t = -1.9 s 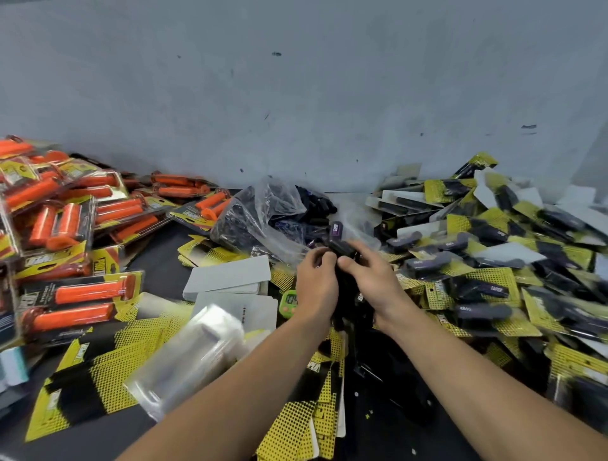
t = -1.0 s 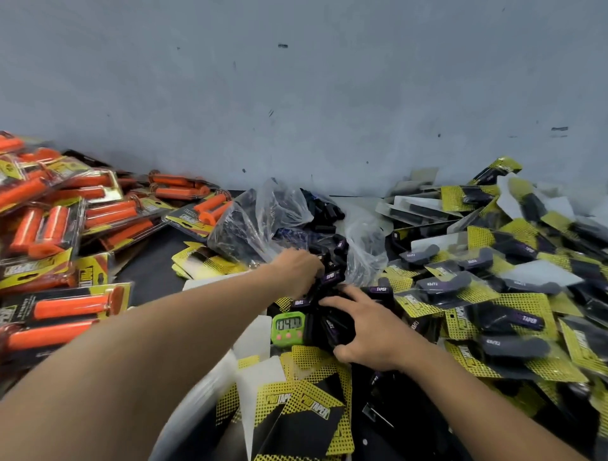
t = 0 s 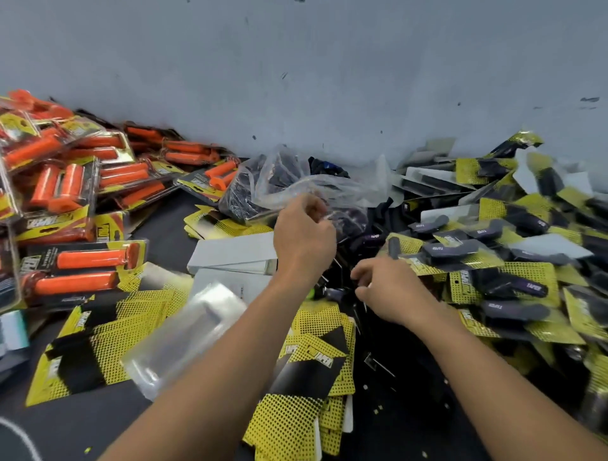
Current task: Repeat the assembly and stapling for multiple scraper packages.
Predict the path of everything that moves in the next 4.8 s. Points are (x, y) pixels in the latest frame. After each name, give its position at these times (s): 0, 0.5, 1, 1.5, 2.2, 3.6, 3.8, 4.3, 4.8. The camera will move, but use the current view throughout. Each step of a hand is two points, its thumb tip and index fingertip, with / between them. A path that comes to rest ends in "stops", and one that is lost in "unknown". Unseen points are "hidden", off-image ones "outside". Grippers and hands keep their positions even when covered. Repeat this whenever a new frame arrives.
black scraper with purple label: hidden hidden (388, 255) (314, 310) (320, 322) (278, 311) (270, 305) (260, 298) (264, 298)
clear plastic blister shell: hidden hidden hidden (294, 305) (304, 310) (285, 309) (276, 307) (268, 302) (272, 299)
yellow and black backing card with white back: hidden hidden hidden hidden hidden (304, 424) (302, 424) (301, 412) (367, 319)
left hand: (320, 226)/(327, 216) (315, 328)/(312, 289) (337, 368)/(331, 347) (293, 322)/(293, 303) (304, 327)/(318, 289) (290, 330)/(286, 281) (289, 314)/(269, 279) (278, 309)/(261, 276) (280, 310)/(272, 275)
right hand: (358, 289)/(350, 274) (351, 321)/(364, 302) (384, 266)/(378, 273) (310, 327)/(315, 295) (327, 333)/(318, 302) (344, 331)/(329, 324) (288, 420)/(292, 384) outside/(283, 371) (394, 306)/(380, 293)

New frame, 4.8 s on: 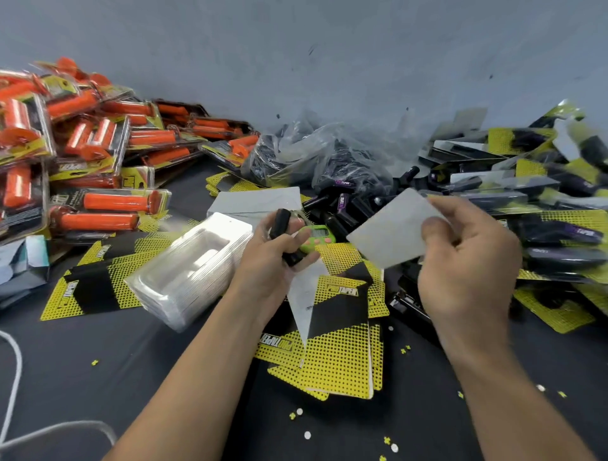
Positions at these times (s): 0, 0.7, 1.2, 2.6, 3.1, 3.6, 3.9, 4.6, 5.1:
black scraper with purple label: (284, 234) (300, 220) (295, 222) (324, 232) (336, 215) (327, 220) (322, 223) (309, 231) (312, 242)
clear plastic blister shell: (293, 236) (312, 210) (305, 217) (327, 223) (331, 217) (325, 224) (321, 228) (311, 239) (314, 246)
yellow and black backing card with white back: (399, 230) (390, 264) (345, 312) (346, 311) (330, 280) (324, 255) (337, 228) (311, 240) (315, 246)
left hand: (301, 245)/(293, 213) (308, 235)/(299, 198) (302, 234)/(302, 204) (320, 281)/(314, 226) (319, 235)/(322, 243) (310, 235)/(299, 219) (298, 224)/(302, 226) (312, 233)/(319, 226) (321, 254)/(332, 237)
right hand: (430, 215)/(415, 198) (386, 233)/(378, 233) (338, 282)/(325, 282) (355, 269)/(362, 299) (339, 267)/(344, 288) (331, 266)/(334, 282) (349, 255)/(355, 271) (339, 257)/(346, 261) (341, 262)/(336, 258)

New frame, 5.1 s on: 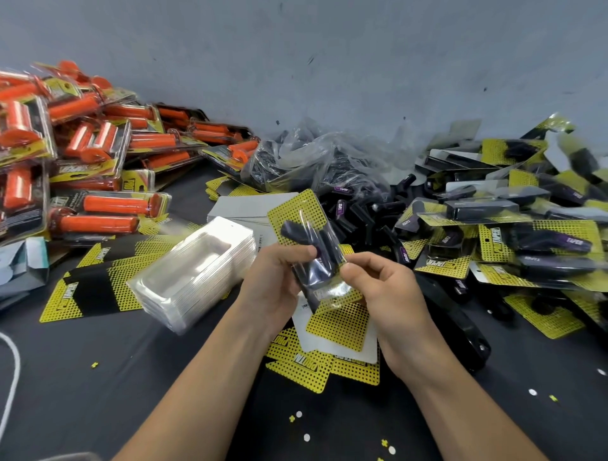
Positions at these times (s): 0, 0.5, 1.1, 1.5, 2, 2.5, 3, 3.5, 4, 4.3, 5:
black stapler: (456, 328) (456, 328) (456, 328) (456, 328) (419, 316) (424, 304) (477, 345) (477, 345) (477, 345) (418, 321) (435, 323)
black scraper with purple label: (312, 247) (313, 250) (312, 244) (324, 237) (305, 235) (309, 233) (331, 242) (309, 235) (319, 235) (309, 233) (304, 232)
clear plastic blister shell: (313, 251) (318, 256) (316, 251) (325, 245) (308, 241) (315, 236) (335, 247) (315, 238) (323, 241) (312, 240) (307, 238)
yellow and black backing card with white back: (314, 251) (320, 258) (317, 252) (326, 247) (308, 242) (318, 236) (336, 249) (317, 238) (324, 243) (312, 242) (308, 239)
left hand: (320, 260)/(331, 242) (323, 263)/(330, 249) (323, 253)/(326, 237) (323, 238)/(332, 237) (305, 232)/(312, 233) (304, 228)/(323, 219) (330, 247)/(347, 233) (304, 232)/(324, 225) (320, 240)/(331, 232) (308, 240)/(316, 230) (306, 241)/(312, 228)
right hand: (340, 267)/(335, 263) (333, 277)/(332, 278) (340, 268)/(339, 286) (352, 257)/(347, 289) (410, 273)/(419, 317) (395, 284)/(401, 264) (346, 301)/(354, 294) (358, 288)/(374, 298) (380, 266)/(374, 285) (410, 279)/(414, 321) (397, 321)/(403, 309)

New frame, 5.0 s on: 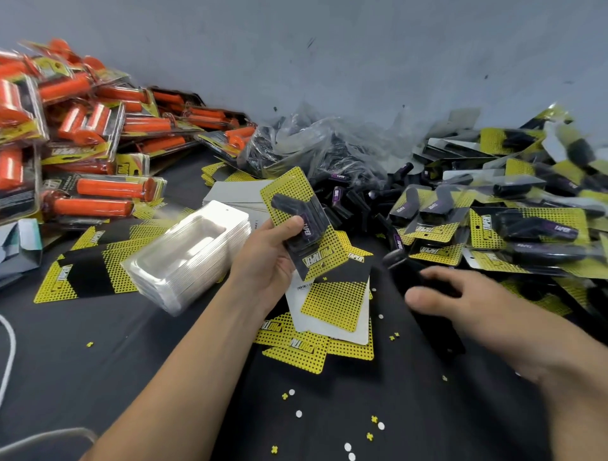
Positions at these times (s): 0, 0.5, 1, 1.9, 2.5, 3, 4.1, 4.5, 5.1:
black stapler: (426, 302) (339, 294) (344, 288) (343, 295) (346, 288) (403, 307) (408, 297) (409, 287) (409, 287)
black scraper with purple label: (299, 217) (299, 205) (297, 205) (317, 210) (319, 213) (320, 216) (591, 215) stops
clear plastic blister shell: (303, 222) (305, 207) (302, 207) (321, 214) (323, 217) (325, 221) (588, 213) stops
yellow and black backing card with white back: (304, 223) (307, 205) (303, 206) (323, 214) (324, 217) (326, 223) (585, 213) stops
yellow and black backing card with white back: (337, 297) (337, 297) (337, 297) (337, 297) (337, 297) (337, 297) (342, 279) (338, 273) (335, 274)
left hand: (301, 226)/(308, 213) (292, 203)/(311, 190) (291, 205)/(305, 189) (318, 219)/(330, 205) (320, 220)/(328, 208) (319, 220)/(328, 210) (344, 272)/(336, 232) (285, 230)/(306, 210) (248, 224)/(253, 201)
right hand: (389, 302)/(396, 292) (321, 315)/(329, 277) (321, 315)/(335, 267) (321, 299)/(333, 267) (333, 295)/(337, 272) (397, 253)/(397, 243) (370, 264)/(377, 239) (301, 294)/(314, 262) (311, 294)/(317, 264)

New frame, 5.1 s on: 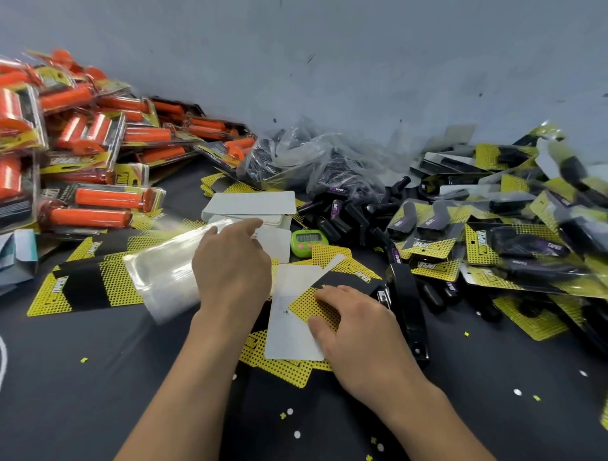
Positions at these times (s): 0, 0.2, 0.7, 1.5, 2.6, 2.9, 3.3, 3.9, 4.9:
stack of clear plastic blister shells: (181, 272) (179, 271) (199, 267) (217, 270) (190, 265) stops
clear plastic blister shell: hidden hidden hidden (236, 260) (328, 246) (335, 267) (339, 245) (312, 230) (343, 234)
yellow and black backing card with white back: (334, 291) (335, 291) (336, 294) (336, 296) (338, 311) stops
left hand: (247, 238)/(253, 215) (253, 238)/(262, 210) (265, 246)/(283, 210) (222, 238)/(235, 206) (325, 238)/(331, 231) (329, 271)/(348, 259) (323, 220)/(366, 249) (291, 207)/(331, 226) (331, 208)/(357, 228)
right hand: (310, 310)/(316, 279) (312, 310)/(315, 280) (311, 312)/(314, 282) (312, 313)/(313, 285) (329, 280)/(367, 225) (379, 258)/(382, 252) (376, 235)/(368, 244) (374, 250)/(372, 235) (399, 255)/(403, 241)

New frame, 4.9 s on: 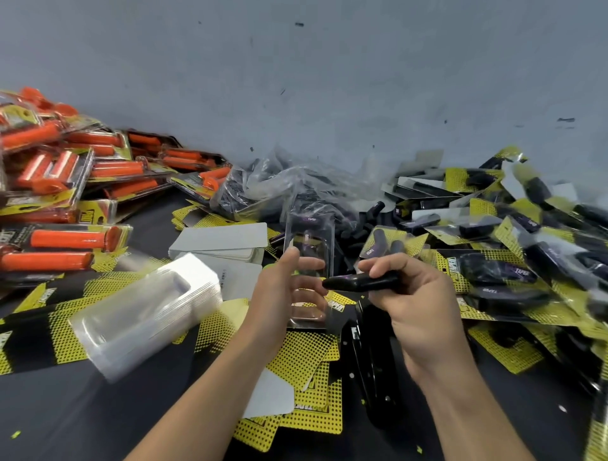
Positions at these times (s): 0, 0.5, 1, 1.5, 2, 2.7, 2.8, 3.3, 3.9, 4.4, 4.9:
clear plastic blister shell: (309, 271) (326, 281) (329, 292) (325, 287) (331, 291) (314, 271) (311, 269) (299, 297) (318, 314) (321, 298) (302, 284)
black scraper with purple label: (363, 282) (329, 299) (329, 298) (325, 289) (333, 290) (336, 279) (333, 280) (338, 255) (311, 312) (325, 291) (295, 272)
left hand: (294, 245)/(325, 262) (296, 245)/(340, 270) (328, 324)/(355, 285) (320, 316)/(337, 264) (311, 304)/(337, 266) (330, 312)/(334, 260) (324, 299)/(327, 256) (263, 240)/(299, 269) (323, 310)/(341, 273) (327, 323)/(347, 275) (308, 288)/(312, 261)
right hand: (366, 291)/(365, 279) (338, 302)/(336, 277) (337, 301)/(335, 274) (330, 294)/(330, 264) (330, 299)/(342, 278) (330, 290)/(357, 303) (326, 293)/(352, 309) (351, 267)/(358, 255) (313, 299)/(316, 283) (320, 296)/(343, 269) (341, 287)/(338, 281)

